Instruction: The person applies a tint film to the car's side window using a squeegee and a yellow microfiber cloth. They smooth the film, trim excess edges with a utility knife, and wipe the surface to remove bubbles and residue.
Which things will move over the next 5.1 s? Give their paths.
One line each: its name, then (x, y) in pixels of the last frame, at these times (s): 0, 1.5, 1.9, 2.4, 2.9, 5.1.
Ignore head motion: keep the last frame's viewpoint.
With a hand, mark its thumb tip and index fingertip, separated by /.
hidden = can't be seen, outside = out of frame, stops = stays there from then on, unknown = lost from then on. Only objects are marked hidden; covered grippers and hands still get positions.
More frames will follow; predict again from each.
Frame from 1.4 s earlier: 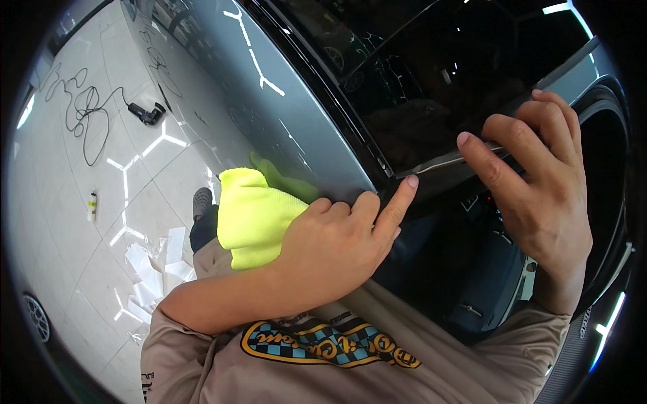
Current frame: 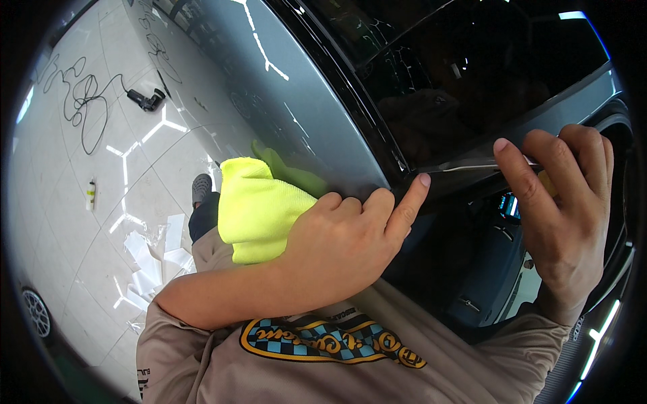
utility knife: (500, 165) (185, 108) (183, 106) (188, 115) (186, 117) (273, 269)
right hand: (528, 183)/(512, 146) (378, 193)/(380, 199) (379, 198)/(383, 198) (381, 185)/(385, 195) (379, 179)/(406, 184) (268, 270)/(267, 269)

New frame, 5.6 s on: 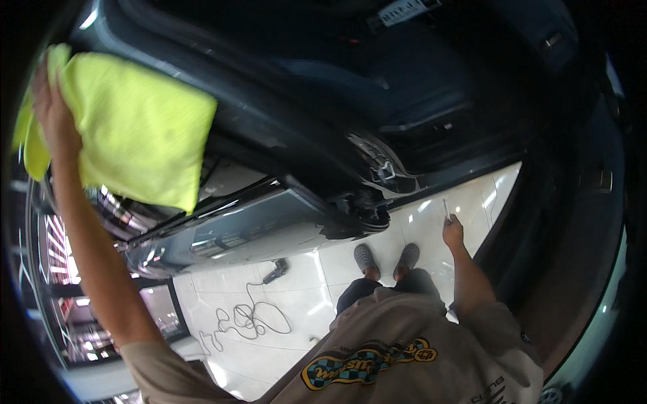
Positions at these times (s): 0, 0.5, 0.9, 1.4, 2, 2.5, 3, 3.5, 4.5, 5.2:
yellow microfiber cloth: (131, 129) (141, 133) (293, 194) (210, 249) (251, 240) (264, 239) (258, 235) (255, 233) (226, 237) (212, 222)
utility knife: (447, 212) (475, 203) (497, 181) (371, 198) (339, 172) (135, 67) (112, 55) (113, 53) (210, 118) (124, 60)
right hand: (446, 219)/(446, 217) (470, 207)/(468, 206) (472, 194)/(488, 175) (351, 217)/(362, 181) (332, 207)/(336, 191) (157, 105)/(144, 81) (133, 83)/(118, 62) (132, 85)/(122, 61) (230, 152)/(217, 143) (147, 87)/(138, 74)

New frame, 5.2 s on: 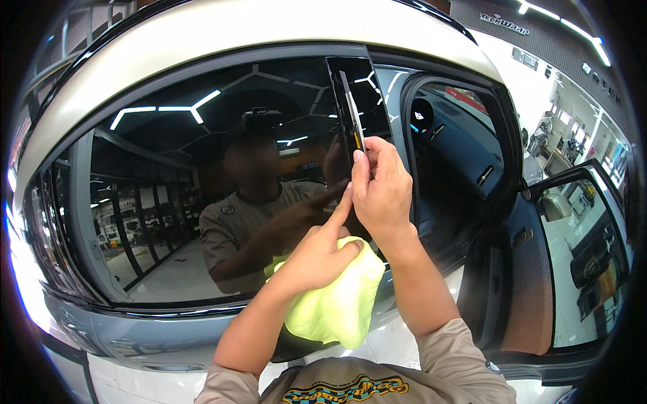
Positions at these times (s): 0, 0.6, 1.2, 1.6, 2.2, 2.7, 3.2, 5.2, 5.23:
yellow microfiber cloth: (334, 298) (329, 301) (326, 301) (327, 303) (322, 304) (320, 302) (320, 302) (301, 333) (302, 333)
utility knife: (355, 121) (361, 185) (362, 187) (364, 189) (349, 215) (348, 209) (348, 208) (351, 220) (352, 220)
left hand: (357, 248)/(347, 189) (347, 260)/(343, 200) (339, 258)/(339, 200) (338, 262)/(341, 203) (330, 261)/(332, 207) (334, 259)/(336, 204) (335, 259)/(336, 204) (324, 315)/(331, 284) (324, 315)/(331, 284)
right hand: (358, 157)/(366, 143) (365, 219)/(371, 208) unknown

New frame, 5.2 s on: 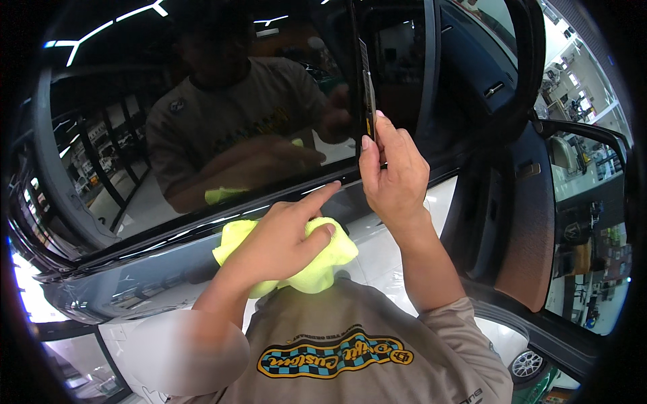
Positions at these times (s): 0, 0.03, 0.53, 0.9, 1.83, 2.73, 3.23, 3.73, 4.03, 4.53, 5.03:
utility knife: (369, 98) (370, 99) (371, 115) (370, 127) (370, 157) (368, 176) (367, 185) (368, 193) (368, 197) (368, 201) (368, 205)
left hand: (328, 233)/(335, 186) (328, 233)/(335, 186) (326, 234)/(336, 193) (322, 234)/(334, 193) (320, 234)/(335, 194) (317, 233)/(331, 197) (316, 232)/(332, 196) stops
right hand: (368, 141)/(375, 114) (367, 143)/(375, 115) (367, 157)/(375, 130) (366, 167)/(374, 142) (367, 191)/(373, 168) (365, 208)/(371, 187) (366, 214)/(371, 193) (367, 221)/(370, 201) (367, 227)/(369, 206) (368, 230)/(369, 211) (369, 235)/(370, 215)

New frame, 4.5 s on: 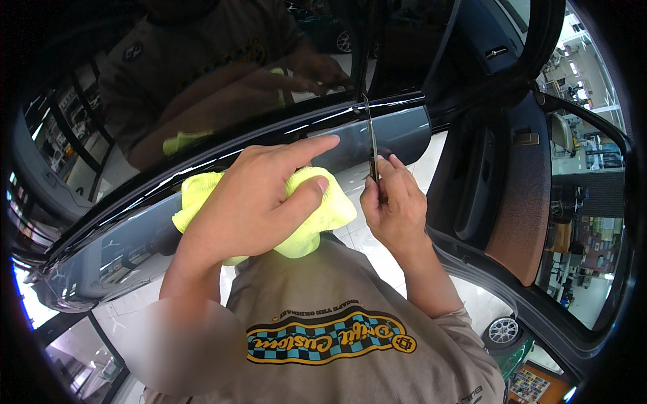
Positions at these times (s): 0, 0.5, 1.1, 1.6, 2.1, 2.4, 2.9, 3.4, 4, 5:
yellow microfiber cloth: (283, 217) (282, 217) (278, 217) (275, 215) (269, 211) (267, 204) (361, 186) (397, 179) (398, 183) (389, 188)
utility knife: (372, 147) (373, 152) (376, 155) (379, 158) (385, 159) (406, 152) (488, 108) (491, 81) (508, 37) (500, 11)
left hand: (311, 184)/(333, 140) (309, 185)/(331, 141) (307, 185)/(329, 141) (307, 184)/(330, 141) (306, 183)/(327, 142) (328, 176)/(332, 145) (363, 124)/(350, 114) (367, 115)/(362, 119) (364, 117)/(357, 120) (369, 117)/(357, 112)
right hand: (371, 182)/(374, 159) (373, 188)/(376, 165) (379, 197)/(382, 172) (384, 199)/(387, 176) (397, 196)/(397, 177) (426, 195)/(424, 172) (479, 140)/(478, 121) (490, 114)/(483, 96) (506, 71)/(495, 45) (495, 35)/(487, 6)

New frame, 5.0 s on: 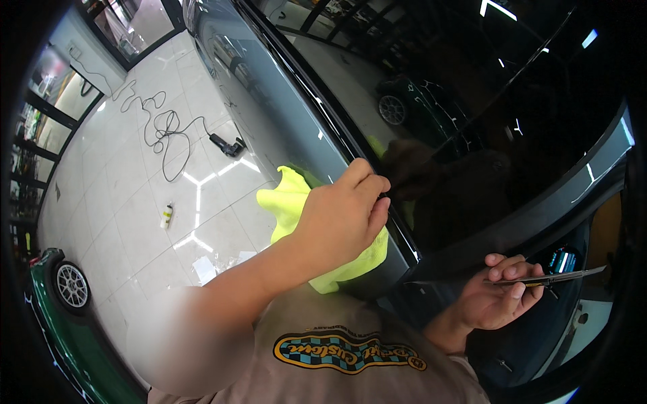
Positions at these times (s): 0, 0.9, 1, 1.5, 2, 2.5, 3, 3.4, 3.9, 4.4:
yellow microfiber cloth: (326, 240) (338, 240) (337, 242) (337, 244) (333, 244) (333, 241) (333, 237) (261, 103) outside (139, 97)
utility knife: (546, 279) (540, 282) (544, 284) (546, 281) (545, 281) (546, 281) (543, 284) (541, 284) (534, 337) (539, 347)
left hand: (384, 203)/(383, 190) (379, 192)/(376, 185) (381, 193)/(378, 186) (379, 188)/(377, 183) (377, 195)/(383, 183) (379, 195)/(377, 188) (359, 164)/(354, 159) (266, 6)/(255, 5) outside (117, 52)/(112, 56)
right hand: (519, 291)/(542, 264) (519, 295)/(539, 267) (519, 295)/(539, 267) (521, 292)/(543, 265) (520, 293)/(541, 267) (521, 294)/(540, 267) (519, 296)/(538, 269) (514, 293)/(534, 271) (508, 335)/(530, 320) (514, 340)/(535, 329)

